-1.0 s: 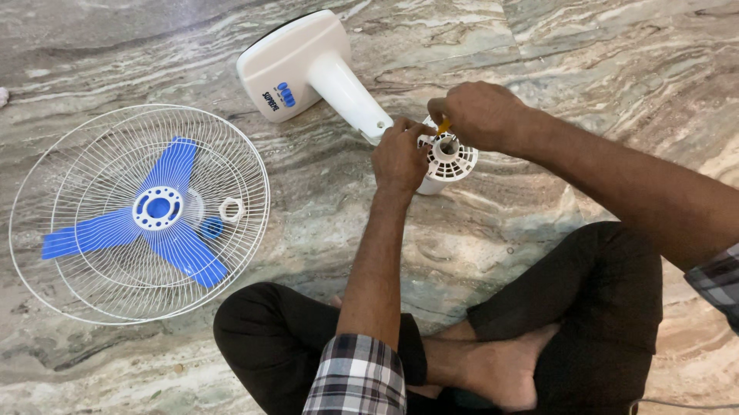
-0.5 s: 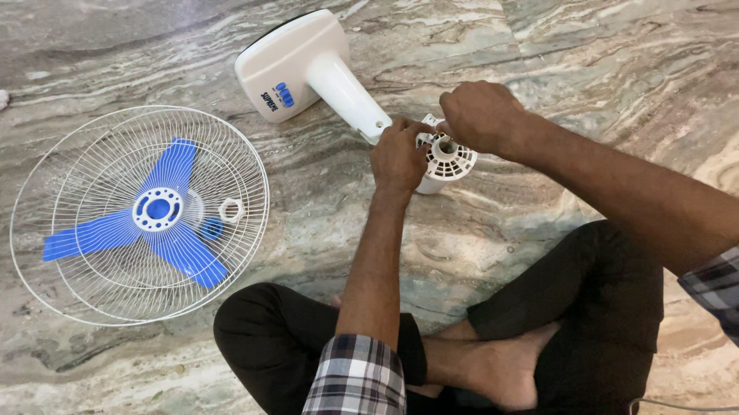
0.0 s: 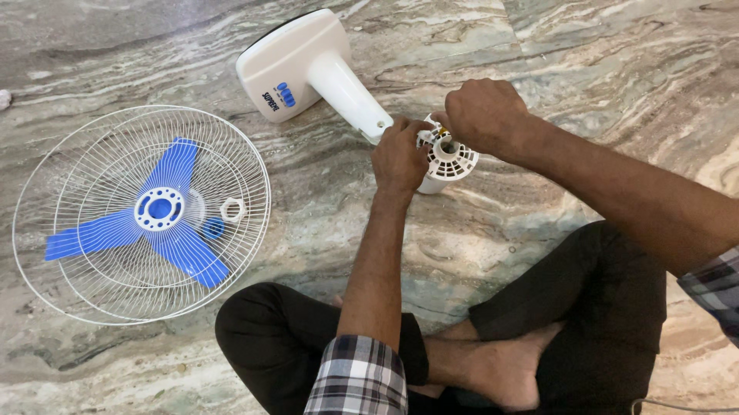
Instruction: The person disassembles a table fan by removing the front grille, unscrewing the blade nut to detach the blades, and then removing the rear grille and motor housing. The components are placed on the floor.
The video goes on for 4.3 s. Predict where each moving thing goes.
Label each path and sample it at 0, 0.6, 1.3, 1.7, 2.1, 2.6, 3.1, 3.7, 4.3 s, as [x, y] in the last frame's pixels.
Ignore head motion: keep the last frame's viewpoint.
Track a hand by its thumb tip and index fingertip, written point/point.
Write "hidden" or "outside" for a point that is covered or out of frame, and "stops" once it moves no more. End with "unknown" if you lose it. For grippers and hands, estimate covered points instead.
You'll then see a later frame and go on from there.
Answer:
left hand: [429, 147]/[430, 127] [430, 147]/[427, 125] [430, 148]/[426, 126] [430, 144]/[420, 118] [456, 174]/[417, 131] [463, 183]/[418, 135] stops
right hand: [433, 122]/[472, 125] [435, 127]/[476, 130] [431, 128]/[471, 122] [441, 128]/[454, 111] [434, 122]/[473, 119] [437, 134]/[450, 117] [442, 127]/[457, 105] [441, 128]/[464, 111] [441, 124]/[462, 114]

